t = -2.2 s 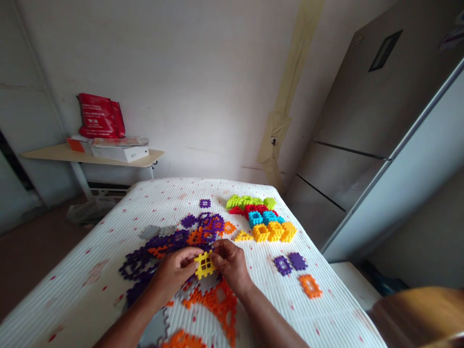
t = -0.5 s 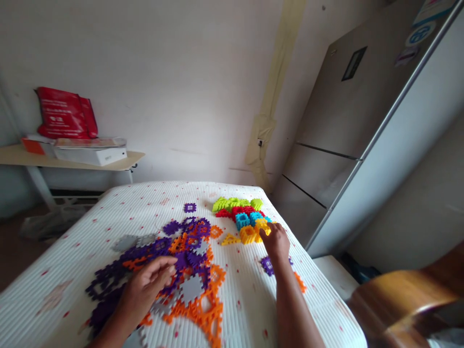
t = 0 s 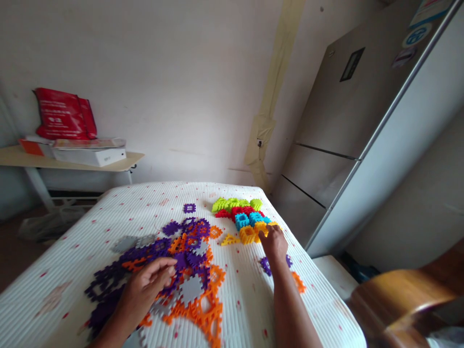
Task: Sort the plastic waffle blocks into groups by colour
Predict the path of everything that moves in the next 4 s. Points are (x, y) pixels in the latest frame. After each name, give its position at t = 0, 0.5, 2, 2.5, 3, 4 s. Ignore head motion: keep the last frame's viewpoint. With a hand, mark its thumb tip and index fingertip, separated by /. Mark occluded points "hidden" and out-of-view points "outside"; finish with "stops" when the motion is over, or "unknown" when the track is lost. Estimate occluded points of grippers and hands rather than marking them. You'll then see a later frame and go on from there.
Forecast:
pile of purple, orange and grey waffle blocks: (167, 276) (167, 276) (150, 281) (148, 290) (140, 297) (148, 297)
left hand: (174, 267)/(175, 264) (174, 267)/(175, 265) (117, 255)/(118, 251) (97, 261)/(99, 258) (108, 260)/(110, 259) (103, 262)/(104, 257)
right hand: (263, 231)/(266, 227) (262, 230)/(263, 228) (209, 260)/(205, 265) (217, 255)/(212, 254) (200, 258)/(195, 263) (191, 324)/(198, 276)

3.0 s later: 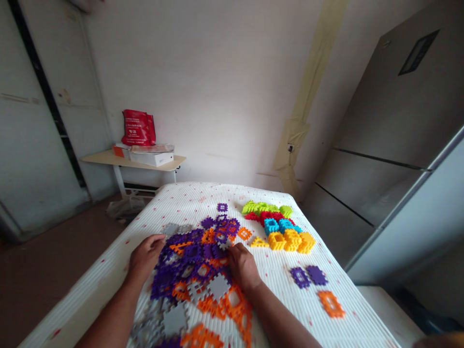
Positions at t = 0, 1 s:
right hand: (232, 254)/(228, 258) (225, 311)/(231, 270)

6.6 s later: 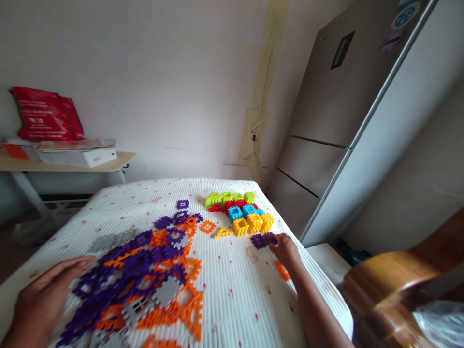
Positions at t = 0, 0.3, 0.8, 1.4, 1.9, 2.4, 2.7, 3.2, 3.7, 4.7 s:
solid purple waffle block: hidden hidden hidden hidden hidden (167, 241) (175, 250) (174, 259) (188, 261) (215, 252)
solid purple waffle block: hidden hidden hidden hidden hidden (161, 253) (166, 265) (165, 277) (165, 280) (138, 257)
left hand: (89, 261)/(91, 259) (89, 263)/(87, 260) (89, 261)/(93, 260) (153, 260)/(169, 254) (159, 252)/(165, 257) (152, 251)/(159, 247) (158, 258)/(165, 254) (159, 266)/(166, 258) (161, 271)/(169, 263) (127, 257)/(126, 248)
right hand: (273, 244)/(272, 242) (274, 240)/(273, 239) (212, 257)/(210, 264) (203, 256)/(201, 264) (204, 257)/(200, 263) (201, 257)/(195, 256) (181, 269)/(186, 236) (171, 282)/(177, 250) (200, 264)/(200, 244) (219, 247)/(216, 262)

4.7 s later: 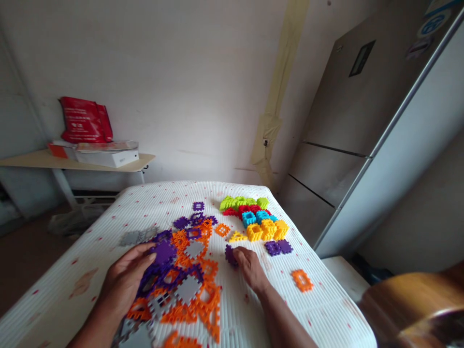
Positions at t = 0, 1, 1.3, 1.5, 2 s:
solid purple waffle block: (232, 255) (248, 258) (279, 234) (289, 245) (286, 246)
right hand: (235, 250)/(232, 265) (253, 266)/(249, 254) (278, 241)/(279, 237) (289, 245)/(291, 242) (287, 248)/(288, 243)

